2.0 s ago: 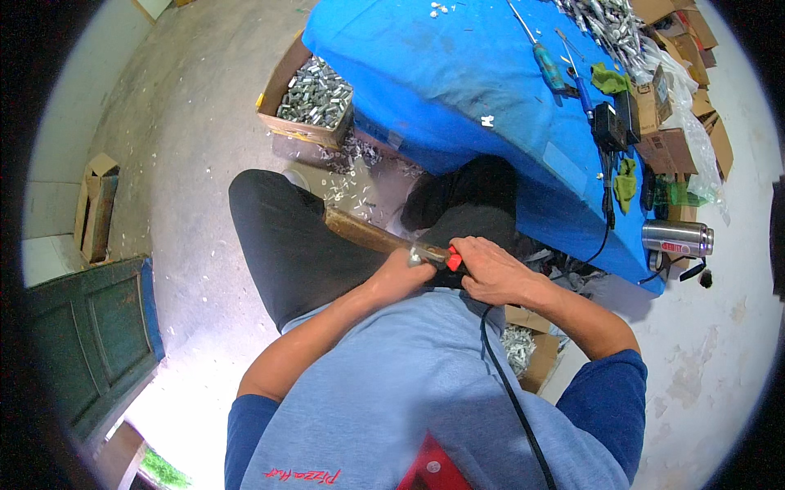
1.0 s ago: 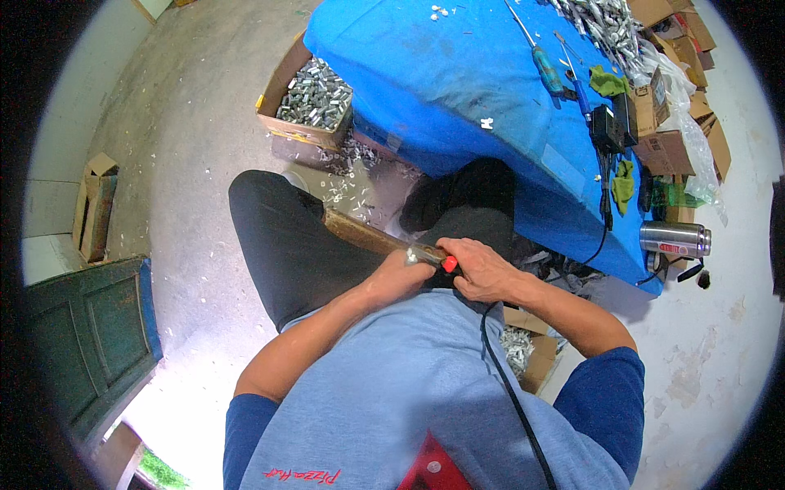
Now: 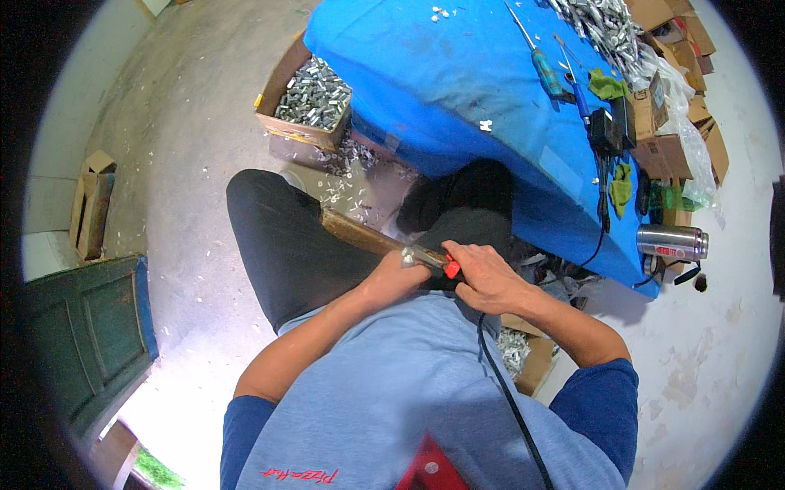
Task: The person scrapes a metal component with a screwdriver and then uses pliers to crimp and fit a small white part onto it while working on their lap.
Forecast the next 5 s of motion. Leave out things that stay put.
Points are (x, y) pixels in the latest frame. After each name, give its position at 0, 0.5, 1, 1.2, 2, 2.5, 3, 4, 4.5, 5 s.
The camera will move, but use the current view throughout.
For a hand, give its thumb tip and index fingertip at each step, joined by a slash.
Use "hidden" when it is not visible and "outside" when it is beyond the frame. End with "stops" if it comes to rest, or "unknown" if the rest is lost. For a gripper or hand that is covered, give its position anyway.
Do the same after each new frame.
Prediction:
left hand: (436, 266)/(425, 277) (433, 266)/(425, 274) (437, 266)/(435, 272) (438, 270)/(439, 273) (437, 274)/(436, 276) (434, 280)/(433, 282) (429, 274)/(433, 275) (431, 276)/(436, 273) (431, 282)/(436, 277) (435, 281)/(444, 271)

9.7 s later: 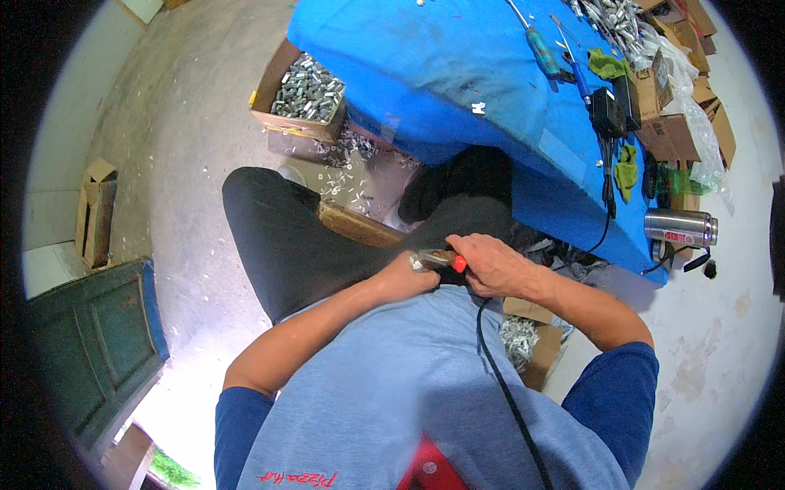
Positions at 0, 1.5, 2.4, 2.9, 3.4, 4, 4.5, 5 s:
scraper tool with red and black handle: (457, 263) (450, 237) (461, 248) (453, 257) stops
small shiny metal component: (416, 261) (417, 250) (406, 243) (408, 244) (410, 244) (414, 249) stops
left hand: (437, 278)/(442, 272) (439, 261)/(434, 270) (426, 252)/(417, 271) (425, 253)/(422, 265) (425, 252)/(422, 263) (425, 259)/(421, 261) stops
right hand: (468, 270)/(451, 241) (435, 252)/(437, 231) (469, 276)/(465, 244) (468, 281)/(465, 246) (469, 281)/(466, 245) (473, 276)/(467, 246) (465, 273)/(462, 246) (466, 267)/(458, 244)

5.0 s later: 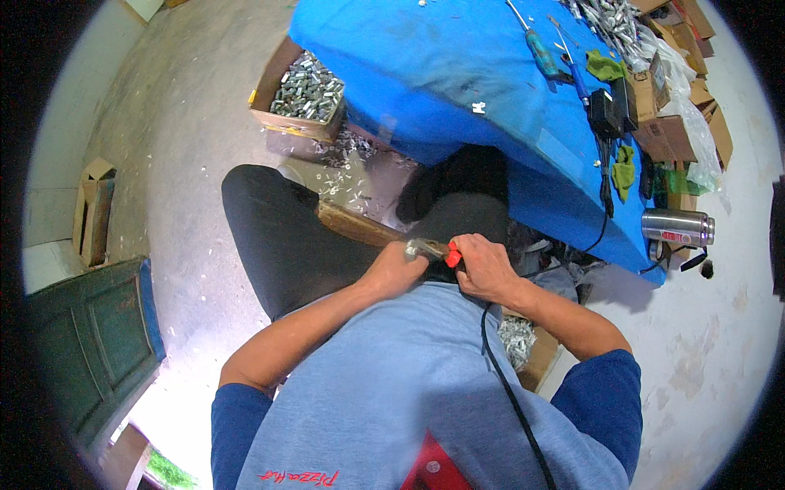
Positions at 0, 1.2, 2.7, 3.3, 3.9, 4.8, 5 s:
right hand: (465, 266)/(457, 242) (465, 266)/(462, 244) (461, 265)/(455, 245) (461, 266)/(460, 248) (454, 271)/(447, 246) (455, 256)/(437, 229) (462, 261)/(441, 233)

